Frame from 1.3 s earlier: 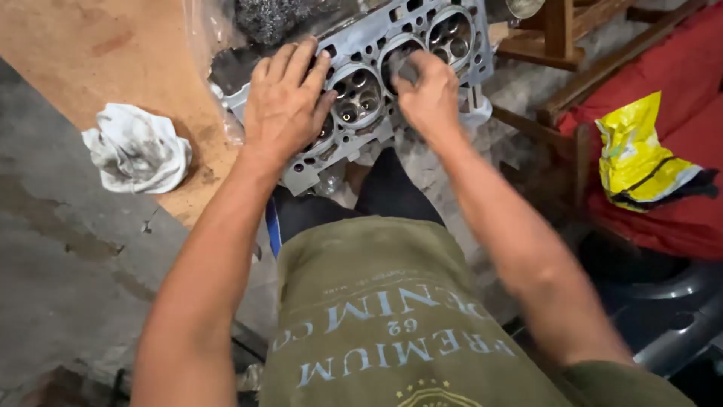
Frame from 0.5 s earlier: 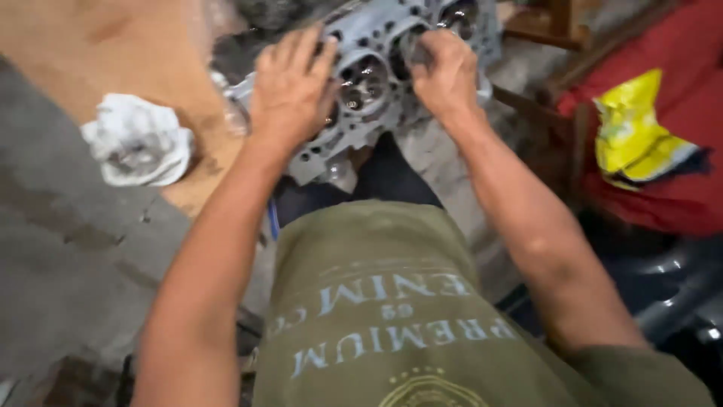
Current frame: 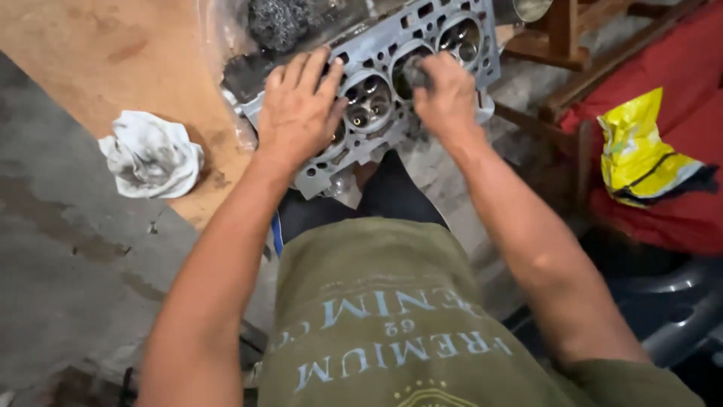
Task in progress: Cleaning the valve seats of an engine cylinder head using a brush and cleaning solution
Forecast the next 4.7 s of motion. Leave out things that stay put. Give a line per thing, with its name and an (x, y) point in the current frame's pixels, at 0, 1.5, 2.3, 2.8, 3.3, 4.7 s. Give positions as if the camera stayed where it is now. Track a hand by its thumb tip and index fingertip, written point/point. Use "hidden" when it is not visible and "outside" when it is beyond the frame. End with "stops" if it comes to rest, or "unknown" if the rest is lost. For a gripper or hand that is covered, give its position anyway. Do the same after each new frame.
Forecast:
dirty gray scrubbing rag: (417, 75) (410, 71) (376, 118) (374, 104) (416, 89) (372, 85)
left hand: (349, 101)/(338, 59) (350, 103)/(341, 59) (326, 96)/(341, 58) (328, 100)/(342, 64) unknown
right hand: (425, 85)/(422, 69) (397, 80)/(400, 73) (395, 112)/(382, 107) (402, 111)/(392, 104) (412, 90)/(408, 69) (377, 104)/(375, 88)

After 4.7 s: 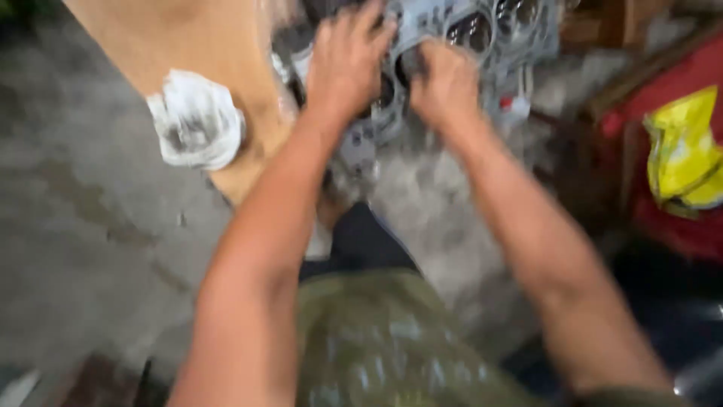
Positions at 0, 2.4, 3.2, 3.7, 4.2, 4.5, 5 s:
dirty gray scrubbing rag: (412, 64) (366, 109) (373, 122) (376, 130) (389, 115) (367, 139) (388, 129)
left hand: (370, 67)/(388, 35) (368, 47)/(365, 36) (369, 48)/(356, 48) (371, 46)/(359, 53) unknown
right hand: (416, 85)/(416, 67) (366, 118)/(366, 101) (393, 132)/(377, 121) (400, 126)/(389, 123) (404, 130)/(390, 114) (407, 133)/(383, 131) (405, 138)/(399, 130)

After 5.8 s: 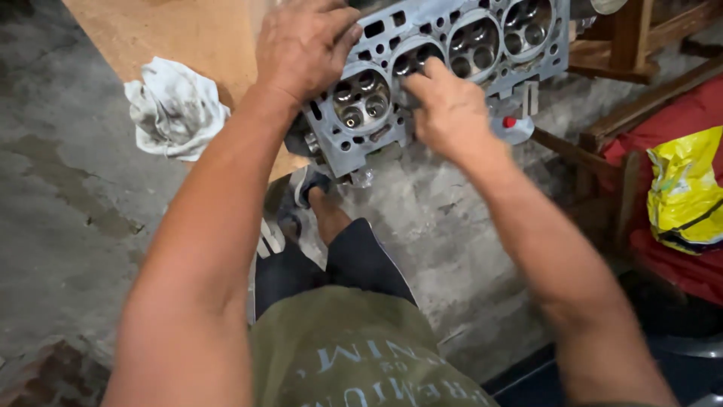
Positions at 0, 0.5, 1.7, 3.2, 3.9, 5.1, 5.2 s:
dirty gray scrubbing rag: (406, 99) (408, 93) (466, 164) (436, 77) (526, 63) (492, 70) (501, 56)
right hand: (424, 95)/(410, 86) (429, 90)/(408, 81) (478, 145)/(476, 130) (461, 87)/(444, 71) (518, 57)/(529, 39) (515, 68)/(492, 58) (514, 60)/(500, 44)

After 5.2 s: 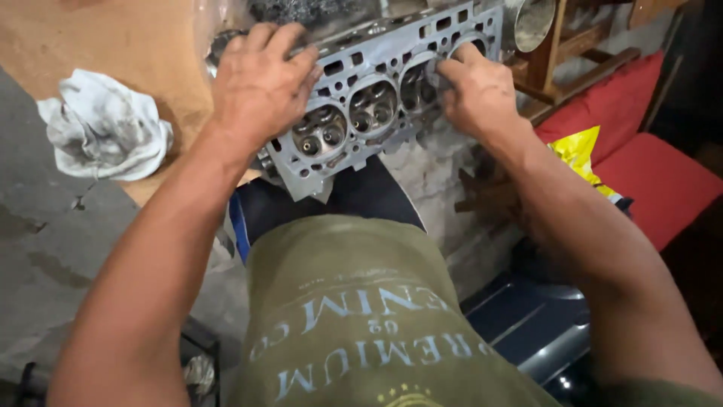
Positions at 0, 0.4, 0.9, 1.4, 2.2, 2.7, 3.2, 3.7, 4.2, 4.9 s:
dirty gray scrubbing rag: (441, 88) (478, 78) (501, 75) (463, 65) (468, 60) (462, 66) (456, 65) (454, 78) (497, 92) (484, 74)
left hand: (319, 73)/(306, 50) (315, 73)/(309, 46) (430, 94)/(437, 22) (431, 93)/(440, 23) (429, 92)/(437, 27) (422, 90)/(438, 23) (428, 93)/(439, 26) (416, 90)/(435, 23) (424, 92)/(439, 25) (416, 92)/(431, 26)
right hand: (451, 94)/(440, 77) (471, 82)/(475, 65) (489, 66)/(505, 55) (462, 75)/(465, 67) (486, 75)/(488, 61) (475, 85)/(470, 73) (463, 82)/(473, 76) (471, 88)/(473, 75) (510, 101)/(507, 77) (497, 75)/(490, 69)

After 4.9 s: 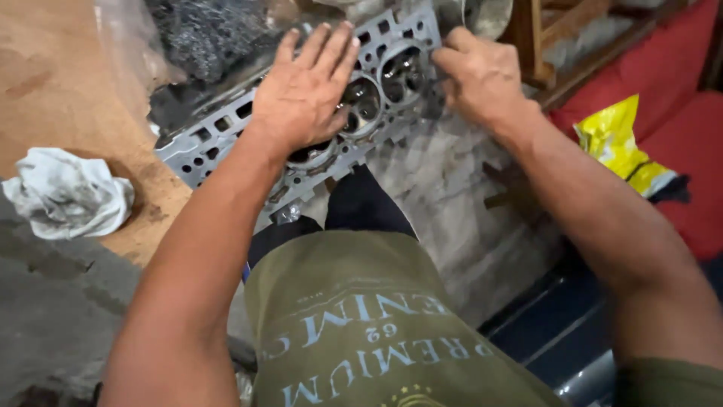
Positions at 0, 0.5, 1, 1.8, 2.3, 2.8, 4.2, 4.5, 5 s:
dirty gray scrubbing rag: (434, 77) (467, 92) (460, 120) (460, 151) (467, 85) (447, 69) (448, 8) outside outside
left hand: (357, 109)/(360, 38) (363, 109)/(367, 37) (362, 106)/(360, 35) (404, 125)/(400, 101) (431, 112)/(406, 93) (405, 119)/(405, 91) (372, 77)/(349, 18) stops
right hand: (448, 75)/(440, 71) (467, 89)/(466, 72) (468, 140)/(454, 129) (456, 171)/(458, 163) (456, 97)/(465, 81) (463, 70)/(452, 58) (439, 16)/(452, 17) (437, 2)/outside (435, 6)/outside

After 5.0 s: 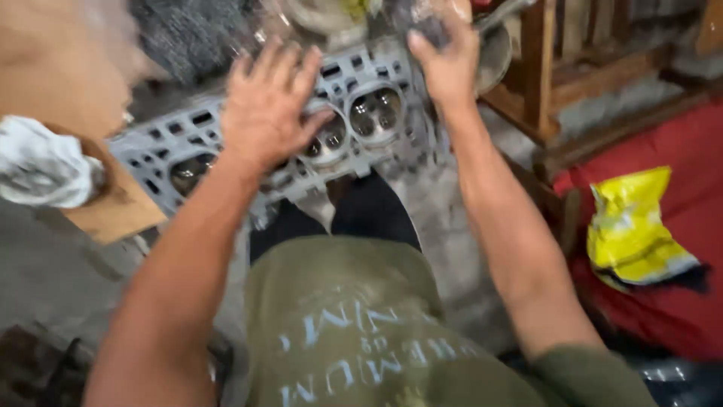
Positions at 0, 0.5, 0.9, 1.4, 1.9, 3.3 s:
dirty gray scrubbing rag: (427, 25) (438, 41) (422, 17) (450, 140) (430, 167) (484, 193)
left hand: (336, 110)/(317, 47) (333, 110)/(316, 47) (334, 106)/(315, 44) (332, 105)/(317, 38) (410, 180)/(407, 140) (477, 199)/(479, 172)
right hand: (418, 46)/(426, 34) (422, 56)/(443, 40) (413, 34)/(416, 19) (460, 127)/(463, 110) (435, 167)/(451, 141) (491, 179)/(474, 159)

